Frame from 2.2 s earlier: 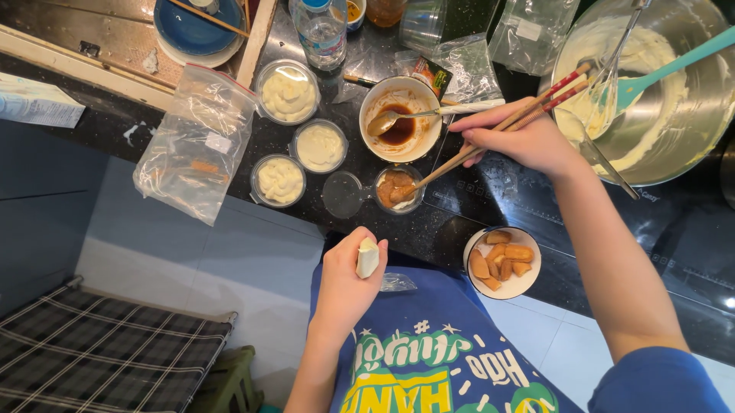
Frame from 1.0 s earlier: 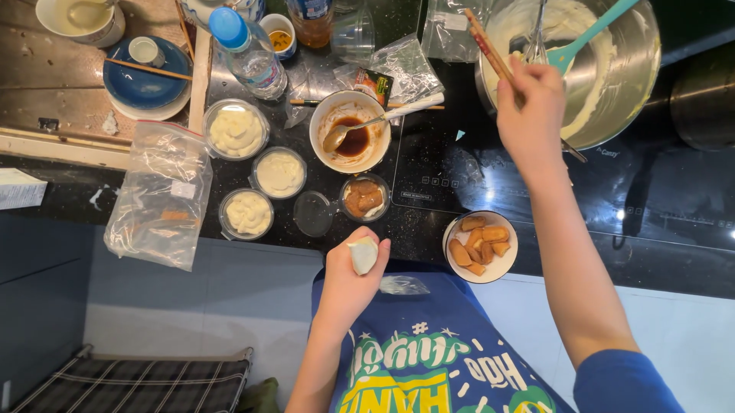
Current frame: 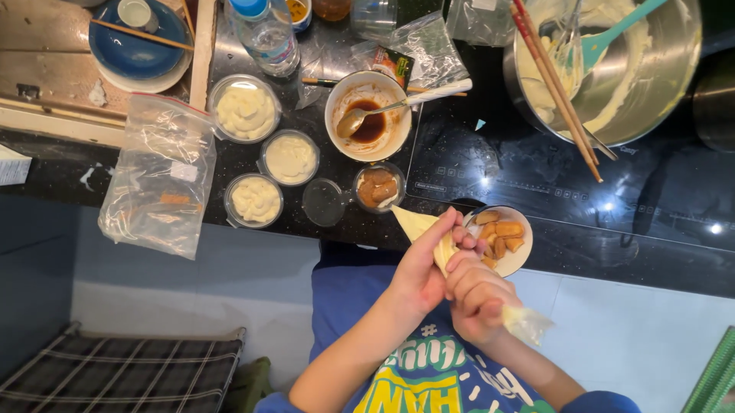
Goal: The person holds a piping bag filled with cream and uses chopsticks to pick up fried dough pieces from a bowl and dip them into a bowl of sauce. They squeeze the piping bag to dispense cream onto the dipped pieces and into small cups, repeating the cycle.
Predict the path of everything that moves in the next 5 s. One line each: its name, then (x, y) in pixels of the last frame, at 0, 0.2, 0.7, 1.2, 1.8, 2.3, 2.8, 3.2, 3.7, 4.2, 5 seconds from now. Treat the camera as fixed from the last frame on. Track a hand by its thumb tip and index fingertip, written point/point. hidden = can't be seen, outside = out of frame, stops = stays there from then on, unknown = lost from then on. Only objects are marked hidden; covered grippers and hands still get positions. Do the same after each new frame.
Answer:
piping bag of cream: (446, 249) (434, 244) (421, 231) (421, 226) (433, 220) (438, 233) (423, 243) (418, 235) (416, 225) (423, 224) (425, 239)
left hand: (450, 214)/(456, 225) (440, 204)/(444, 217) (427, 197)/(430, 218) (423, 188)/(425, 210) (439, 187)/(438, 208) (446, 198)/(445, 221) (428, 206)/(430, 229) (423, 199)/(425, 221) (420, 189)/(422, 211) (430, 188)/(431, 211) (430, 202)/(432, 224)
right hand: (500, 304)/(469, 311) (494, 279)/(472, 302) (465, 253)/(463, 281) (448, 240)/(451, 270) (450, 238)/(449, 268) (454, 251)/(451, 278) (435, 259)/(435, 284) (430, 253)/(432, 278) (427, 239)/(428, 266) (435, 237)/(436, 264) (435, 262)/(435, 280)

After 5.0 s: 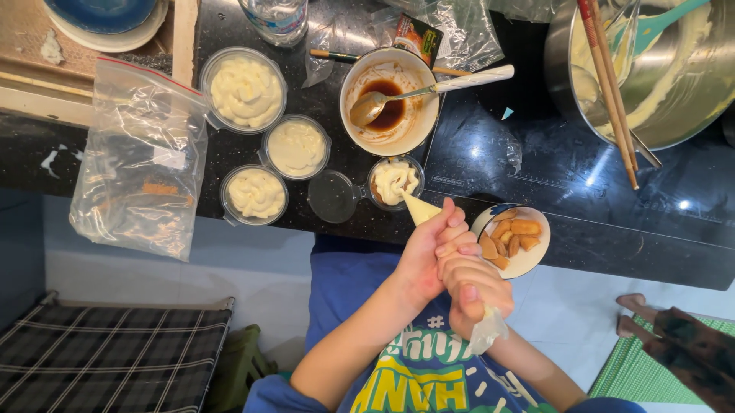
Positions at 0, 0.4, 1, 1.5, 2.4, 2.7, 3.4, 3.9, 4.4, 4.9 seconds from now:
piping bag of cream: (443, 244) (452, 241) (434, 253) (419, 245) (425, 231) (436, 240) (435, 259) (429, 267) (445, 264) (455, 213)
left hand: (446, 198)/(448, 224) (455, 195)/(455, 220) (435, 206)/(437, 234) (421, 197)/(423, 225) (429, 185)/(430, 211) (448, 193)/(447, 221) (449, 215)/(452, 235) (452, 251)/(450, 250) (480, 309)/(458, 250) (315, 221)/(320, 218)
right hand: (462, 280)/(456, 294) (469, 270)/(461, 288) (452, 293)/(446, 300) (434, 284)/(432, 292) (439, 269)/(434, 277) (464, 284)/(458, 301) (445, 321)/(443, 316) (440, 306)/(470, 253) (409, 264)/(415, 233) (444, 197)/(431, 209)

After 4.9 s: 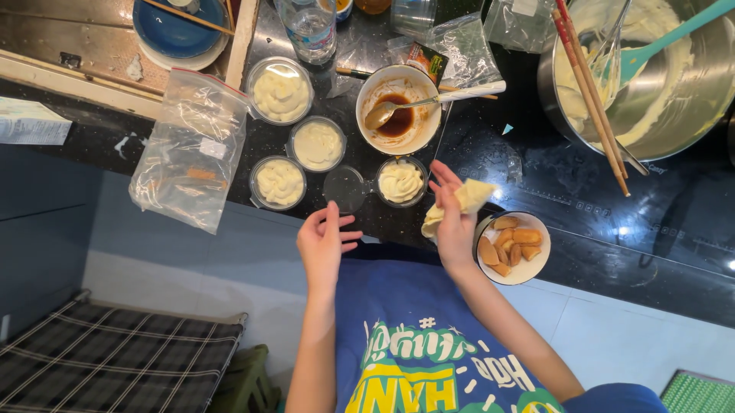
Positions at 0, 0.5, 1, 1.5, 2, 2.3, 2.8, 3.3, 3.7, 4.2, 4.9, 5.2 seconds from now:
piping bag of cream: (459, 203) (460, 200) (467, 200) (455, 188) (453, 185) (443, 189) (426, 201) (428, 198) (368, 172) (335, 183) (294, 233) (276, 275)
clear lidded cup with biscuits and cream: (401, 181) (398, 190) (394, 187) (396, 189) (397, 187) (391, 194) (269, 184) stops
clear plastic cup with hinged lid: hidden hidden hidden hidden hidden hidden hidden hidden outside (409, 9) (463, 153) (400, 204)
left hand: (335, 206)/(339, 208) (344, 215)/(340, 212) (419, 224)/(419, 186) (406, 227)/(418, 191) (405, 232)/(416, 188) (398, 212)/(379, 167) (299, 187)/(226, 166) (393, 229)/(349, 164) (373, 193)/(364, 170) (348, 197)/(337, 182) (326, 240)/(309, 225) (312, 277)/(297, 265)
right hand: (449, 187)/(438, 200) (445, 187)/(434, 193) (450, 188)/(442, 205) (420, 185)/(438, 198) (421, 183)/(438, 193) (411, 192)/(432, 200) (398, 199)/(416, 207) (404, 182)/(388, 174) (408, 167)/(409, 114) (412, 27)/(444, 1) (481, 190)/(474, 187) (407, 233)/(402, 224)

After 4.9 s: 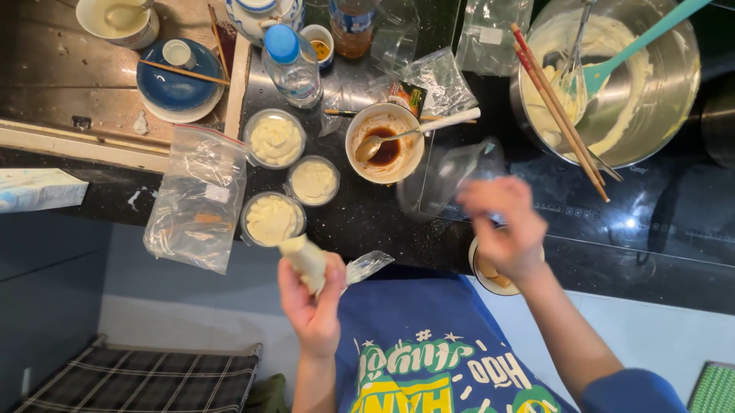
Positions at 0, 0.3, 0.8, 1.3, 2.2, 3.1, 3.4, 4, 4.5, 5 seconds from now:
piping bag of cream: (305, 264) (292, 308) (312, 288) (346, 271) (435, 232) (390, 254) (358, 256) (317, 260) stops
pair of red-topped wooden chopsticks: (559, 114) (559, 114) (559, 114) (559, 114) (682, 287) (638, 249) (568, 182) (480, 167) (473, 167) (482, 174)
clear plastic cup with hinged lid: (457, 176) (404, 225) (393, 211) (399, 199) stops
golden fried dough piece: hidden hidden hidden hidden hidden (504, 255) (435, 172) (385, 132) (386, 149) (390, 148)
left hand: (336, 268)/(319, 255) (326, 306)/(311, 296) (340, 295)/(329, 289) (371, 285)/(361, 275) (448, 265)/(439, 235) (413, 277)/(398, 257) (382, 276)/(367, 261) (340, 275)/(329, 264) stops
right hand: (479, 207)/(472, 206) (413, 252)/(407, 244) (407, 241)/(399, 227) (551, 170)/(553, 161) (639, 272)/(621, 273) (593, 245)/(586, 235) (552, 169)/(548, 154) (458, 150)/(453, 148) (443, 160)/(442, 150) (455, 162)/(455, 160)

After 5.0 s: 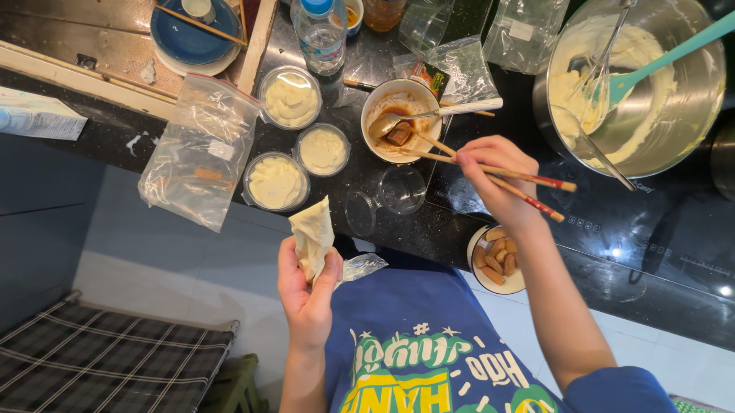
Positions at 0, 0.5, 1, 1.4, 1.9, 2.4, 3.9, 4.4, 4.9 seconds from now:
pair of red-topped wooden chopsticks: (488, 171) (492, 149) (487, 145) (484, 151) (495, 162) (469, 180) (444, 176) (456, 181) (457, 189)
right hand: (463, 156)/(462, 154) (464, 138)/(463, 137) (461, 134)/(458, 134) (451, 148)/(451, 140) (468, 144)/(467, 141) (438, 170)/(440, 157) (415, 180)/(416, 164) (443, 173)/(432, 159) (442, 189)/(432, 174)

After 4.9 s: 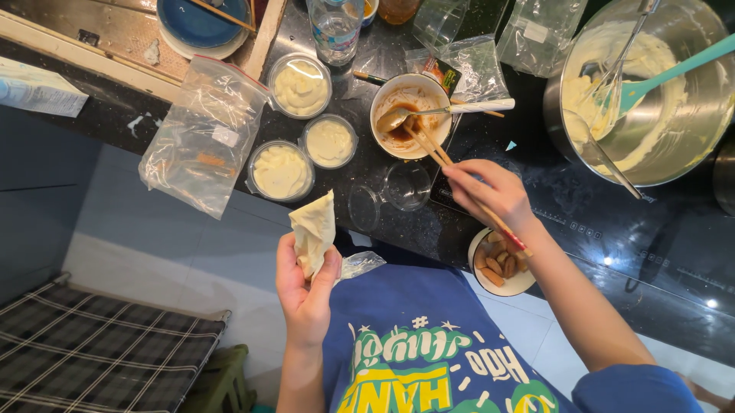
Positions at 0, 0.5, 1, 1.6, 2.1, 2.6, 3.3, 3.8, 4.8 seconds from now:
piping bag of cream: (314, 233) (311, 233) (309, 234) (308, 234) (310, 234) (315, 226) (320, 207) (320, 208) (324, 203)
pair of red-topped wooden chopsticks: (469, 188) (497, 175) (500, 156) (498, 152) (502, 124) (510, 158) (498, 170) (471, 184) (543, 212)
golden fried dough piece: (410, 122) (417, 114) (415, 110) (412, 120) (400, 133) (406, 135) (423, 114) (420, 113) (432, 162)
left hand: (333, 256)/(320, 240) (332, 254)/(319, 240) (330, 258)/(317, 245) (328, 256)/(316, 243) (329, 258)/(317, 246) (334, 250)/(323, 236) (336, 234)/(326, 217) (336, 235)/(325, 216) (342, 231)/(333, 211)
right hand: (452, 188)/(444, 172) (480, 164)/(476, 158) (482, 135)/(474, 131) (474, 131)/(468, 122) (470, 115)/(462, 101) (481, 137)/(472, 135) (478, 147)/(474, 139) (441, 171)/(450, 162) (530, 192)/(528, 177)

